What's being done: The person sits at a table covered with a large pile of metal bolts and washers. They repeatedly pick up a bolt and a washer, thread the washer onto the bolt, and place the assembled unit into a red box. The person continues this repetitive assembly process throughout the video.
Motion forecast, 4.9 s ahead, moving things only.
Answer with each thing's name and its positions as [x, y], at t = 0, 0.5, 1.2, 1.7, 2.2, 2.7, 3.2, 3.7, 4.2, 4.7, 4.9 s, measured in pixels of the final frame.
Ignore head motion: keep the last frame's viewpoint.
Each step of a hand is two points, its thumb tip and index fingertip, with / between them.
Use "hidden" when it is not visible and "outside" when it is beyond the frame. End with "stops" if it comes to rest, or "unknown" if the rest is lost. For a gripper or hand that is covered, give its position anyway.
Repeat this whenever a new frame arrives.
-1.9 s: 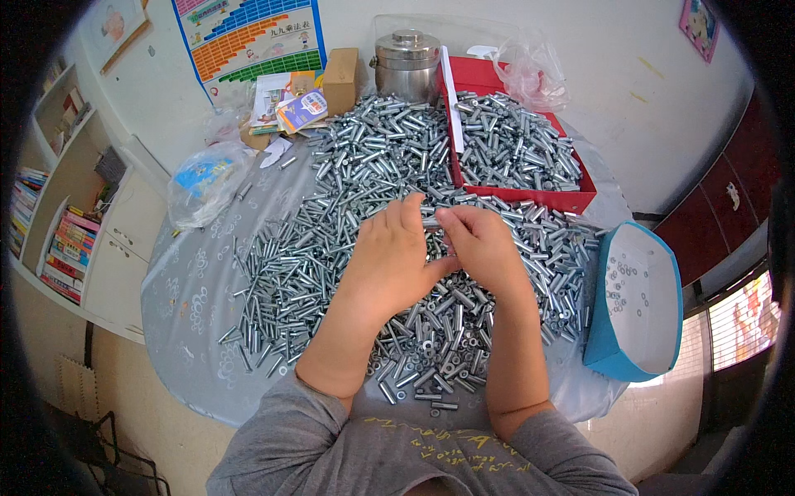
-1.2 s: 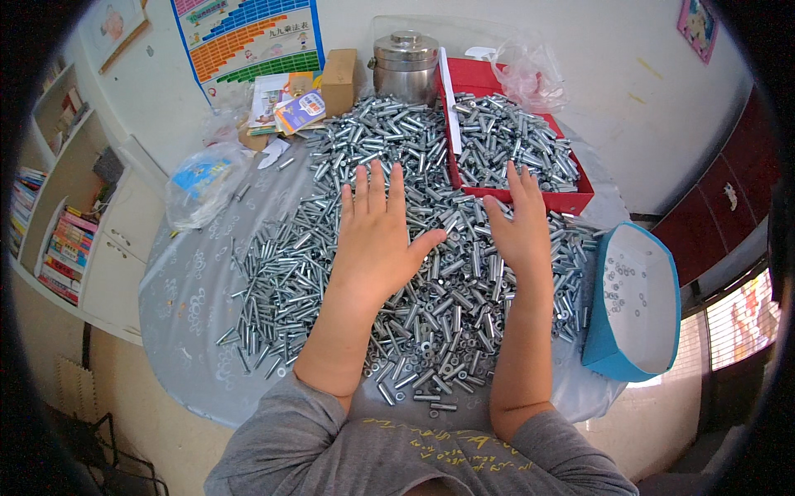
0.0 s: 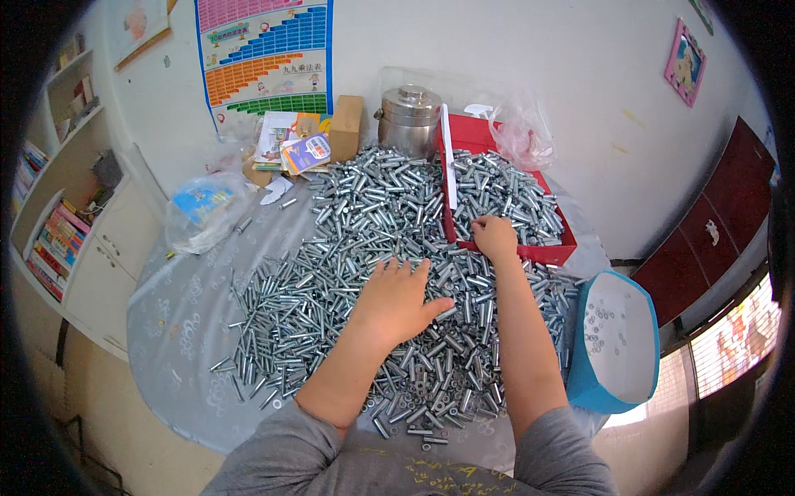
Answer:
silver expansion bolt: [473, 223] [464, 236] [454, 261] [447, 261] [446, 260] [440, 256] [437, 254] stops
left hand: [447, 304]/[419, 260] [446, 282]/[413, 229] [478, 276]/[449, 227] [468, 266]/[442, 219] [466, 258]/[441, 223] [454, 248]/[433, 221] [446, 239]/[430, 223] [446, 239]/[429, 223] [442, 235]/[428, 221] [445, 237]/[422, 217] [439, 234]/[421, 216]
right hand: [475, 226]/[478, 222] [479, 225]/[469, 227] [468, 249]/[454, 250] [461, 254]/[447, 252] [453, 258]/[450, 274] [454, 259]/[445, 257] [452, 258]/[439, 249] [453, 250]/[434, 247] [446, 252]/[431, 248] [444, 258]/[430, 247] [447, 255]/[437, 240]

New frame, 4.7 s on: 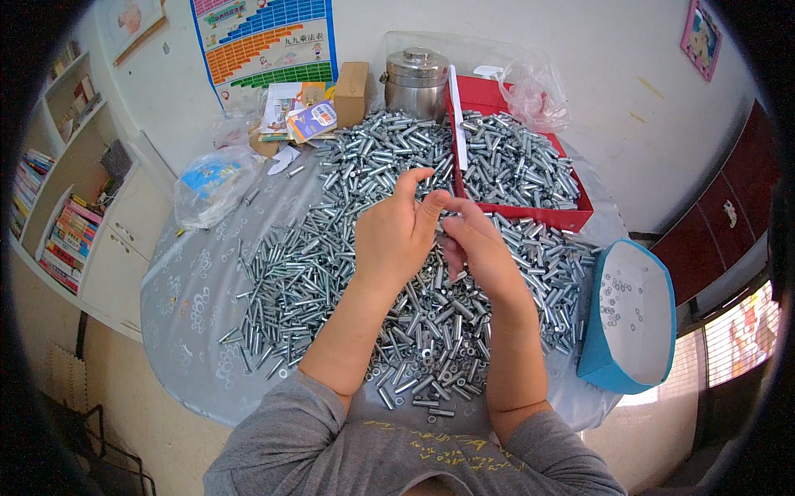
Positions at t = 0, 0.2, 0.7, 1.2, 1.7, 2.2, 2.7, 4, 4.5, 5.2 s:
left hand: [448, 193]/[426, 174] [442, 190]/[425, 174] [448, 192]/[426, 174] [449, 193]/[431, 178] [449, 193]/[430, 178] [446, 191]/[428, 177] [446, 191]/[429, 180] [448, 191]/[429, 178] [437, 186]/[407, 171] [430, 194]/[381, 165]
right hand: [450, 217]/[436, 207] [453, 214]/[445, 200] [449, 214]/[435, 204] [454, 202]/[440, 200] [451, 204]/[437, 202] [452, 206]/[439, 195] [455, 212]/[445, 188] [453, 202]/[451, 188] [468, 220]/[473, 218] [525, 174]/[534, 171]

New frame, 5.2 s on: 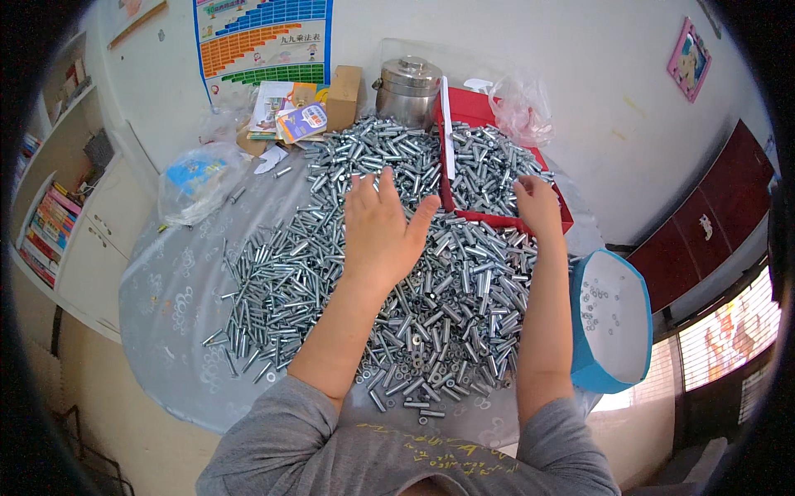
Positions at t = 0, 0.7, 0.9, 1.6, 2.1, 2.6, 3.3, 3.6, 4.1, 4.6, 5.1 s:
silver expansion bolt: [518, 185] [474, 182] [448, 218] [447, 223] [451, 224] [454, 226] [462, 220] [465, 220] [454, 217] [451, 226] [451, 230]
left hand: [428, 200]/[381, 170] [455, 209]/[400, 154] [460, 224]/[429, 162] [471, 225]/[440, 171] [472, 226]/[445, 176] [475, 227]/[450, 183] [464, 214]/[443, 181] [464, 213]/[442, 183] [460, 208]/[438, 179] [455, 208]/[438, 196] [454, 211]/[437, 199]
right hand: [513, 186]/[521, 184] [494, 171]/[486, 168] [464, 212]/[455, 204] [458, 220]/[449, 219] [466, 227]/[463, 207] [467, 225]/[480, 193] [477, 208]/[481, 197] [482, 214]/[479, 196] [487, 212]/[501, 189] [455, 232]/[457, 232] [446, 235]/[450, 233]

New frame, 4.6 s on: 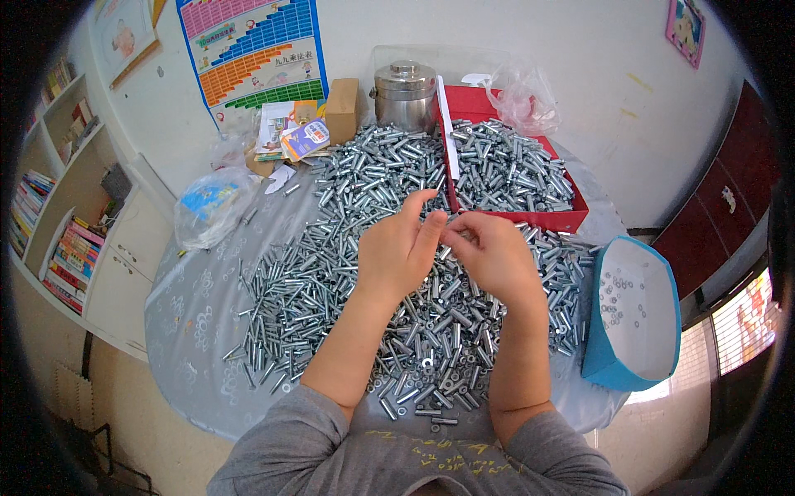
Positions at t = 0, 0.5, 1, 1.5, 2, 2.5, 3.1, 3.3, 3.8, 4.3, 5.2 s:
silver expansion bolt: [445, 228] [446, 232] hidden hidden hidden hidden [438, 214] [436, 225] [437, 245] [410, 219] [374, 230]
silver expansion bolt: hidden hidden hidden [528, 177] [525, 168] [482, 212] [462, 206] [471, 203] [497, 195] [551, 213] [470, 225]
left hand: [443, 210]/[430, 198] [445, 213]/[431, 202] [406, 206]/[363, 196] [433, 208]/[410, 204] [442, 210]/[428, 208] [440, 208]/[446, 203] [415, 224]/[448, 198] [401, 221]/[455, 203] [396, 197]/[451, 204] [371, 178]/[427, 170] [334, 197]/[385, 179]
right hand: [449, 234]/[454, 234] [442, 238]/[446, 236] [506, 214]/[525, 197] [511, 192]/[523, 172] [517, 152]/[508, 162] [496, 184]/[475, 197] [454, 197]/[439, 207] [461, 200]/[445, 207] [499, 189]/[491, 173] [567, 202]/[555, 185] [479, 195]/[463, 193]

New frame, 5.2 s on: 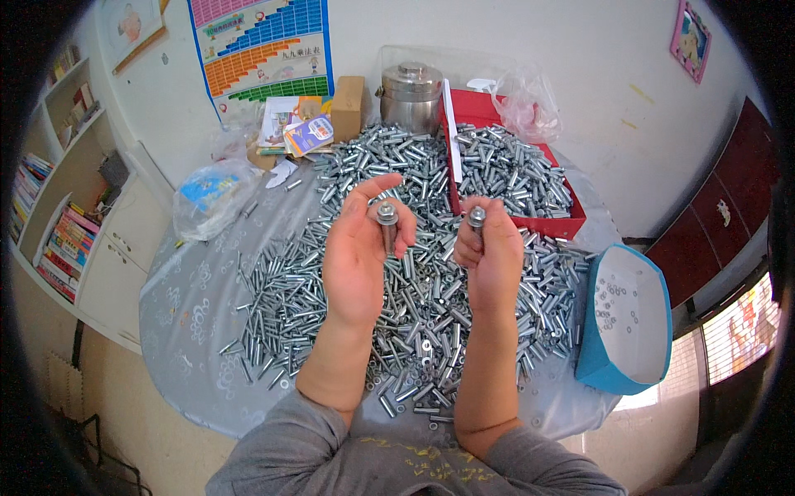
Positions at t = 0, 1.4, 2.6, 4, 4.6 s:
silver expansion bolt: [388, 229] [393, 223] [398, 223] stops
silver expansion bolt: [477, 228] [478, 208] [462, 216] [457, 211] [464, 208]
left hand: [351, 195]/[399, 180] [364, 189]/[409, 179] [370, 191]/[414, 182] stops
right hand: [488, 200]/[471, 197] [472, 196]/[470, 195] [477, 193]/[444, 199] [469, 195]/[437, 212] [460, 200]/[446, 197]

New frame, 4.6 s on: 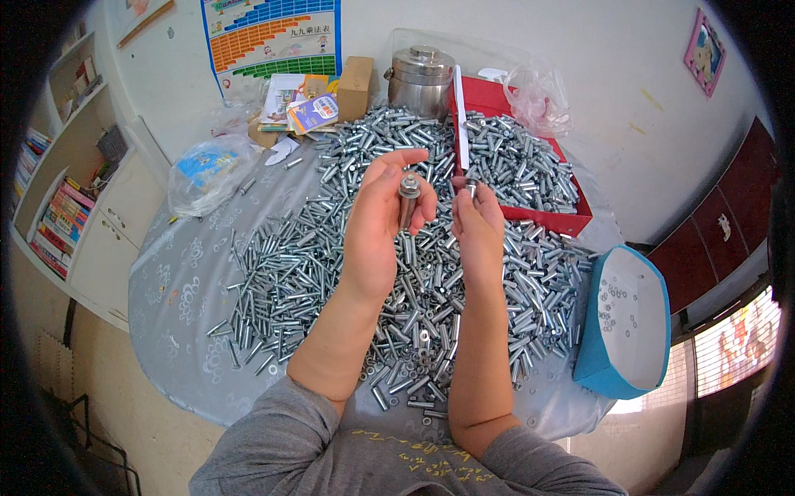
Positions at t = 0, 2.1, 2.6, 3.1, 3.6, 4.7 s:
silver expansion bolt: [472, 193] [476, 197] [473, 188] [453, 197] [448, 198] [443, 197]
right hand: [468, 185]/[453, 181] [464, 182]/[453, 190] [477, 181]/[458, 179] [459, 204]/[449, 181] [456, 212]/[439, 179] [454, 211]/[434, 184]

